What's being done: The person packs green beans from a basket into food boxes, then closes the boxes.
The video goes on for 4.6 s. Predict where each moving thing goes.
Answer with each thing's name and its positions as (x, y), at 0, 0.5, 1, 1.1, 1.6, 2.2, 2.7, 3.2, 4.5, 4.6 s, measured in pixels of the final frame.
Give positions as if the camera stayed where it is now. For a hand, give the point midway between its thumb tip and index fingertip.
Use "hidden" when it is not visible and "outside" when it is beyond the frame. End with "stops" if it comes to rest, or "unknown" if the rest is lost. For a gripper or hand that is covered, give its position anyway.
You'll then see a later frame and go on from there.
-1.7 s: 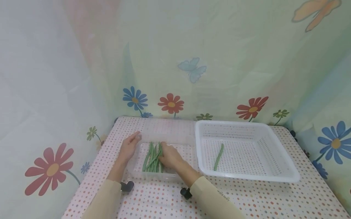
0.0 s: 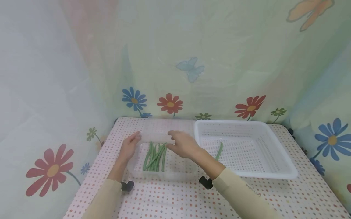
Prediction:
green bean: (218, 155) (218, 155) (218, 155) (218, 155) (218, 155) (218, 155) (218, 155) (218, 158) (213, 143) (210, 139)
right hand: (175, 139) (192, 133) (206, 127) (209, 125) (215, 125) (215, 137) (219, 152) (224, 157) (221, 144) (218, 141)

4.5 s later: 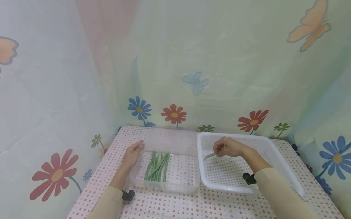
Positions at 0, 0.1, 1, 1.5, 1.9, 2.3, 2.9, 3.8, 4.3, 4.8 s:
green bean: (216, 153) (213, 150) (187, 144) (175, 146) (170, 148) (166, 152) (166, 160) (167, 166) stops
right hand: (224, 155) (221, 152) (192, 145) (181, 145) (174, 145) (171, 147) (172, 157) (170, 159) (172, 141) (184, 128)

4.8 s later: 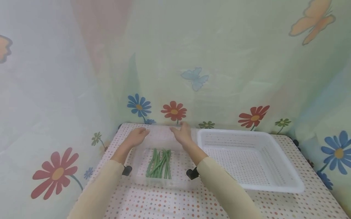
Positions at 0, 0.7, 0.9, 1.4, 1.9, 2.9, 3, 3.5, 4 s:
translucent plastic box lid: (169, 136) (169, 136) (169, 136) (168, 136) (168, 135) (165, 126) (164, 126) (155, 109) (152, 117)
left hand: (154, 129) (153, 134) (155, 133) (154, 133) (153, 131) (146, 129) (145, 128) (133, 112) (136, 112)
right hand: (184, 125) (190, 132) (190, 136) (191, 134) (193, 131) (195, 126) (194, 124) (194, 104) (183, 115)

